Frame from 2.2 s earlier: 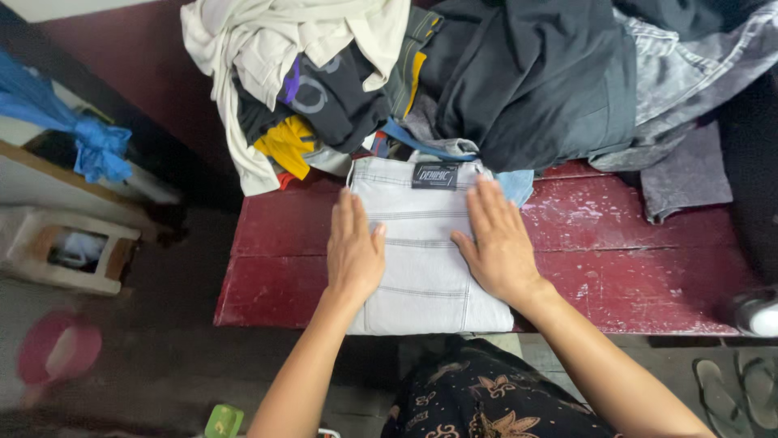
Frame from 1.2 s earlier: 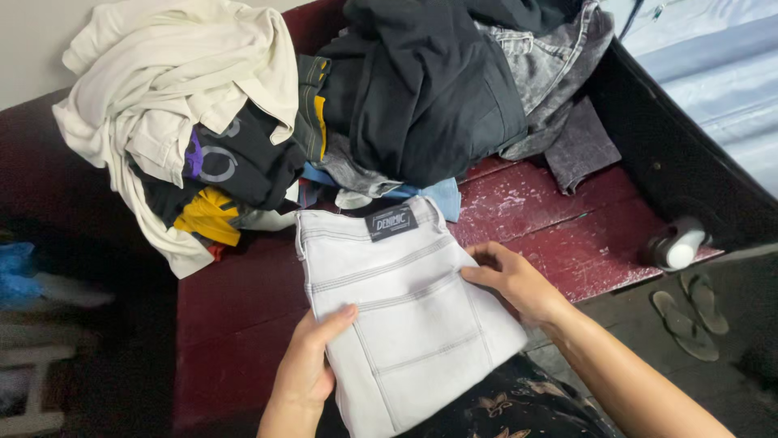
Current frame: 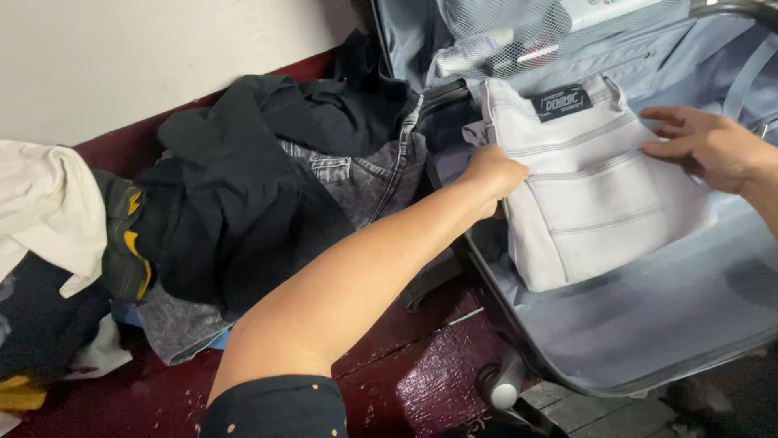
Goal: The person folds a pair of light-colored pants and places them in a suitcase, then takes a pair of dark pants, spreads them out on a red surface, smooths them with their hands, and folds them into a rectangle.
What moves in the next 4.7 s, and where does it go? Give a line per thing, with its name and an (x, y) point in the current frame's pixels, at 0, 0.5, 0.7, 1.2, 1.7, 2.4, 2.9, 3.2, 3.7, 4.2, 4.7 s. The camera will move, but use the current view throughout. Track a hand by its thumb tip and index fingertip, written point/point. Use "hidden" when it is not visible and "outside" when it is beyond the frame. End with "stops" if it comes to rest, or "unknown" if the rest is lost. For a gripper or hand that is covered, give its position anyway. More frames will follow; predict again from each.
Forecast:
folded light grey denim pants: (590, 183) (594, 170) (602, 169) (591, 162) (567, 181) (528, 188) outside stops
dark charcoal pants: (243, 195) (243, 195) (243, 195) (243, 195) (243, 195) (243, 195) (243, 195) (243, 195) (243, 195) (268, 231) (323, 255)
left hand: (529, 171)/(517, 169) (502, 174)/(458, 133) (496, 181)/(487, 118) (534, 205)/(526, 150) (486, 189)/(489, 153) (494, 198)/(494, 189) (518, 182)/(493, 174) (415, 191)/(398, 154) (179, 239)/(154, 222) (141, 353)/(147, 331) (183, 414)/(203, 387)
right hand: (649, 146)/(651, 113) (626, 137)/(635, 123) (620, 137)/(625, 112) (608, 143)/(603, 106) (595, 136)/(604, 117) (580, 159)/(568, 116) (563, 167)/(557, 107) (433, 213)/(419, 140) (264, 265)/(243, 199) (291, 277)/(302, 223) (335, 291)/(308, 260)

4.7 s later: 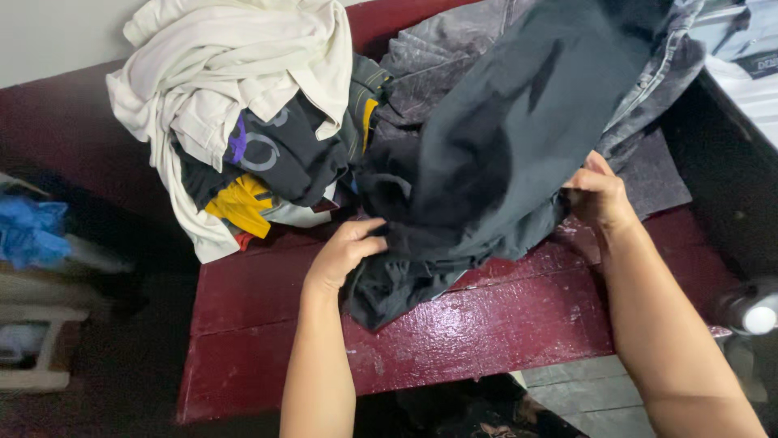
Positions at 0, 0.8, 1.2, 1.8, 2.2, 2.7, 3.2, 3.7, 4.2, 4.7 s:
dark charcoal pants: (498, 164) (440, 209) (445, 220) (472, 256) (434, 225) (391, 233) (408, 250) (413, 262) (418, 215) (424, 252)
left hand: (384, 243)/(398, 229) (306, 201)/(315, 185) (339, 204)/(344, 187) (478, 163)/(470, 113) (396, 122)/(391, 109) (201, 246)/(173, 202) (299, 227)/(290, 217) (299, 284)/(285, 241) (286, 281)/(283, 234) (200, 276)/(215, 254)
right hand: (576, 179)/(551, 142) (538, 175)/(523, 186) (489, 252)/(479, 225) (470, 220)/(472, 185) (472, 228)/(470, 199) (506, 179)/(499, 150) (497, 209)/(489, 190) (497, 254)/(485, 219) (560, 187)/(552, 175) (549, 267)/(540, 237)

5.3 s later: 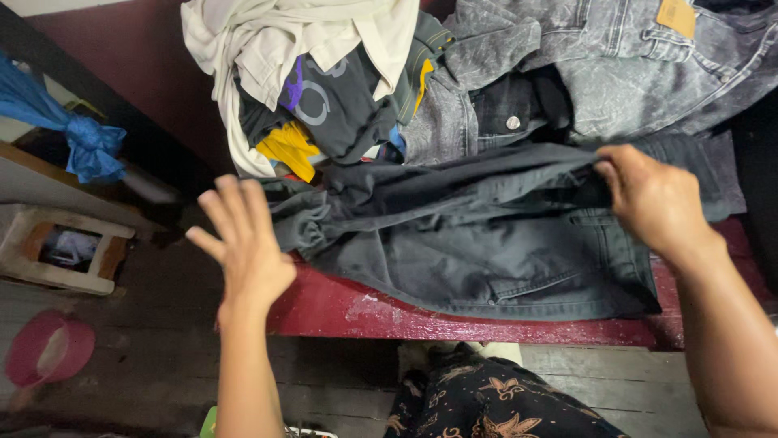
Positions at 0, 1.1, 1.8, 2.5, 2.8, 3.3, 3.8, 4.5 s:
dark charcoal pants: (474, 231) (474, 199) (460, 210) (445, 192) (464, 197) (473, 205) (475, 210) (470, 205)
left hand: (267, 251)/(230, 184) (314, 111)/(326, 68) (294, 242)/(306, 205) (279, 250)/(285, 217) (382, 229)/(390, 204) (432, 230)/(418, 227) (430, 194)/(426, 200) (396, 175)/(392, 172)
right hand: (601, 168)/(603, 157) (548, 86)/(557, 49) (406, 176)/(383, 147) (469, 323)/(437, 267) (577, 329)/(533, 288) (582, 320)/(579, 292) (538, 296)/(538, 249) (528, 285)/(533, 249)

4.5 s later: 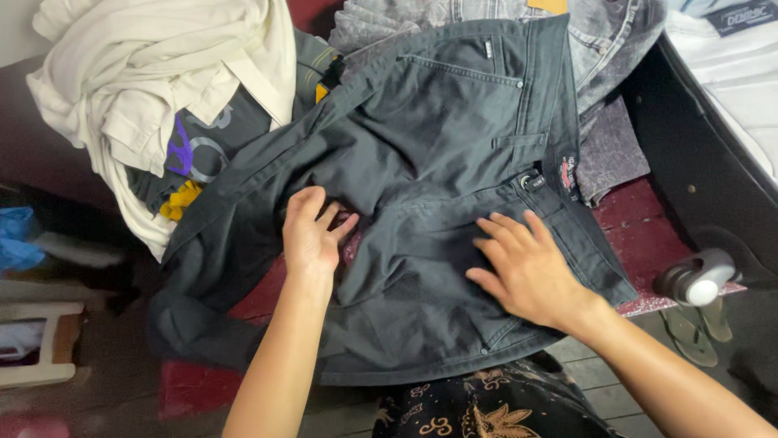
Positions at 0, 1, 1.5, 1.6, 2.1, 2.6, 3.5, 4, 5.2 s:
dark charcoal pants: (401, 213) (399, 216) (398, 214) (402, 217) (400, 196) (412, 189) (441, 198) (416, 230) (411, 264)
left hand: (322, 199)/(318, 196) (334, 202)/(332, 206) (327, 200)/(322, 198) (323, 223)/(307, 231) (475, 253)/(466, 219) (536, 147)/(561, 117) (491, 60)/(479, 27) (557, 285)/(568, 268) (387, 278)/(393, 256)
right hand: (475, 281)/(473, 243) (457, 290)/(442, 245) (466, 283)/(465, 229) (480, 271)/(482, 220) (554, 212)/(575, 194) (578, 214)/(595, 196) (495, 249)/(504, 203) (549, 280)/(539, 248) (591, 298)/(565, 269)

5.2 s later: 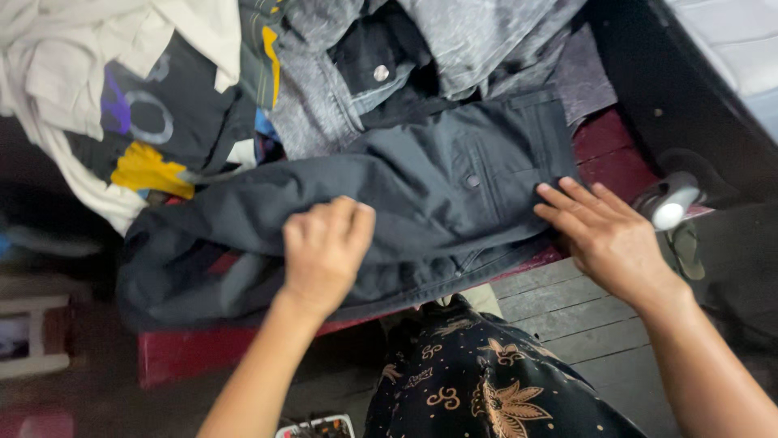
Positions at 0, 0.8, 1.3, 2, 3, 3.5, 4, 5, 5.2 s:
dark charcoal pants: (383, 213) (376, 243) (374, 249) (381, 243) (374, 229) (373, 241) (365, 243) (345, 252) (345, 240)
left hand: (359, 228)/(363, 204) (290, 337)/(310, 297) (269, 241)/(262, 218) (281, 200)/(299, 214) (279, 185)/(276, 185) (312, 291)/(318, 267) (311, 255)/(300, 204) (268, 335)/(264, 320) (252, 342)/(253, 334)
right hand: (563, 235)/(538, 208) (579, 252)/(561, 231) (397, 145)/(415, 140) (389, 162)/(393, 160) (394, 147)/(392, 148) (398, 160)/(369, 155) (359, 146)/(352, 175) (406, 143)/(409, 149) (415, 138)/(431, 139)

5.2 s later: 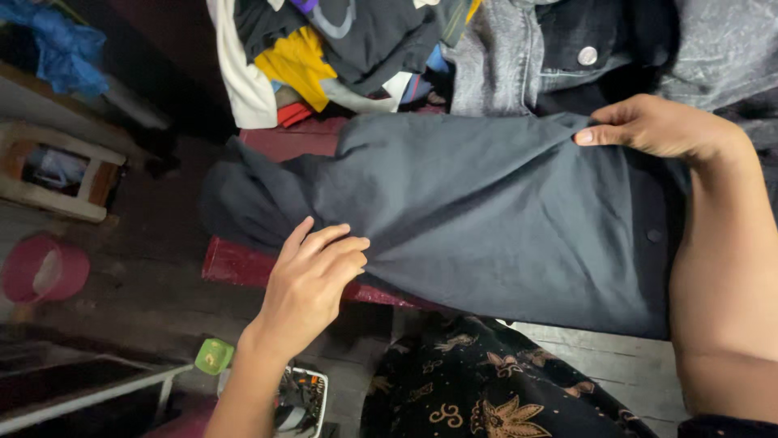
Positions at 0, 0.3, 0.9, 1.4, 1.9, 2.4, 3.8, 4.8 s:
dark charcoal pants: (468, 213) (465, 210) (465, 209) (436, 199) (438, 196) (457, 211) (483, 207) (488, 208)
left hand: (350, 271)/(356, 264) (343, 277)/(331, 266) (256, 134)/(235, 155) (156, 167)/(179, 151) (145, 179)/(119, 173) (200, 212)/(223, 231) (376, 278)/(379, 257) (388, 293)/(386, 279)
right hand: (581, 140)/(591, 148) (580, 141)/(587, 147) (580, 138)/(586, 142) (584, 139)/(588, 147) (588, 136)/(591, 143) (601, 137)/(606, 139) (543, 304)/(536, 271) (582, 313)/(561, 285)

